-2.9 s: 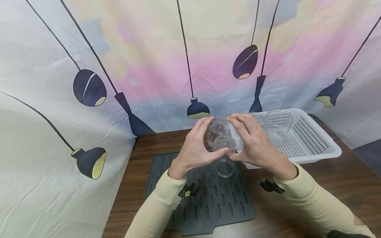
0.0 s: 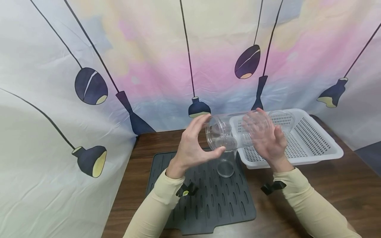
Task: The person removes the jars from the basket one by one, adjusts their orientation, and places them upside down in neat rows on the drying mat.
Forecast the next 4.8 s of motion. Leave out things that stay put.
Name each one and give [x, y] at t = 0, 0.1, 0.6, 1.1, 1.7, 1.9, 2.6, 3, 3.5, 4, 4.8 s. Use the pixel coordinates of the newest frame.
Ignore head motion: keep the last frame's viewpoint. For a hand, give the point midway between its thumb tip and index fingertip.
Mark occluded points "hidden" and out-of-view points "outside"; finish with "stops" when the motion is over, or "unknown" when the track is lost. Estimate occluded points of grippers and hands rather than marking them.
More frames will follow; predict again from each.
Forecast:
clear plastic jar: [238, 131] [239, 131] [237, 130] [238, 131] [238, 131] [239, 131] [242, 133] [241, 136] [240, 140] [238, 146] [236, 153]
left hand: [213, 131] [213, 131] [212, 131] [213, 132] [213, 132] [213, 133] [198, 135] [192, 140] [188, 148] [188, 155] [190, 161]
right hand: [262, 117] [261, 118] [258, 120] [256, 121] [257, 121] [257, 121] [261, 118] [258, 120] [256, 122] [255, 127] [254, 135]

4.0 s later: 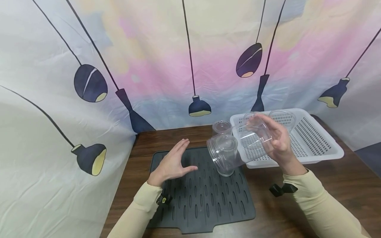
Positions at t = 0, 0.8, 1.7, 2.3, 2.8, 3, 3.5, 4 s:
clear plastic jar: [239, 146] [237, 153] [236, 161] [238, 171] [236, 174] [236, 175] [234, 177] [234, 179]
left hand: [188, 154] [190, 160] [188, 165] unknown
right hand: [256, 127] [256, 135] [248, 145] [239, 158] [235, 164] [233, 166] [229, 172] [227, 173]

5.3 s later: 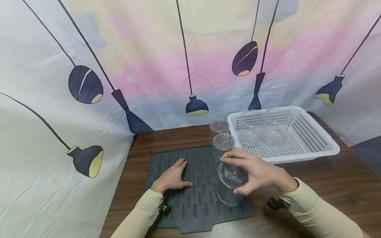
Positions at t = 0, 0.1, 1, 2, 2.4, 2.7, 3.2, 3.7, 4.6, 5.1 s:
right hand: [223, 177] [223, 178] [222, 182] [223, 181] [226, 176] [230, 169] [239, 150] [249, 135] [261, 115] [266, 110]

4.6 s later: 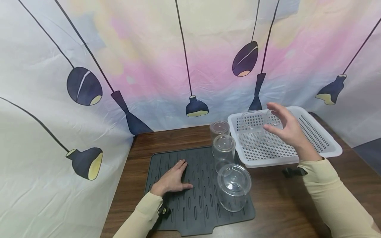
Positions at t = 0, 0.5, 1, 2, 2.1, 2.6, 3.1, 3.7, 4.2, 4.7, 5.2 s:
right hand: [262, 116] [267, 111] [268, 109] [272, 109] [272, 109] [277, 109] [279, 111] [282, 117] [278, 121] stops

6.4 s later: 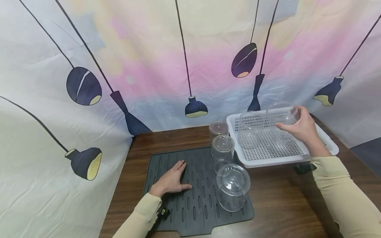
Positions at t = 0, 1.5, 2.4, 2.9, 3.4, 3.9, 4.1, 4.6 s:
clear plastic jar: [281, 122] [278, 115] [259, 115] [250, 118] [244, 121] [238, 122] [237, 123] [236, 125]
right hand: [282, 115] [276, 110] [255, 113] [247, 117] [240, 121] [235, 124] stops

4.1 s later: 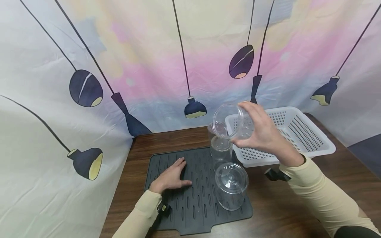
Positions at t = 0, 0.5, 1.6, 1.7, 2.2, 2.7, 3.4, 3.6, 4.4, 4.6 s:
clear plastic jar: [234, 122] [233, 125] [225, 131] [225, 132] [223, 133] stops
left hand: [184, 172] [185, 164] [196, 141] [198, 140] [203, 135] [206, 133] [209, 132] [209, 132] [212, 131] [212, 131]
right hand: [231, 124] [230, 125] [223, 132] [222, 133] [220, 134] stops

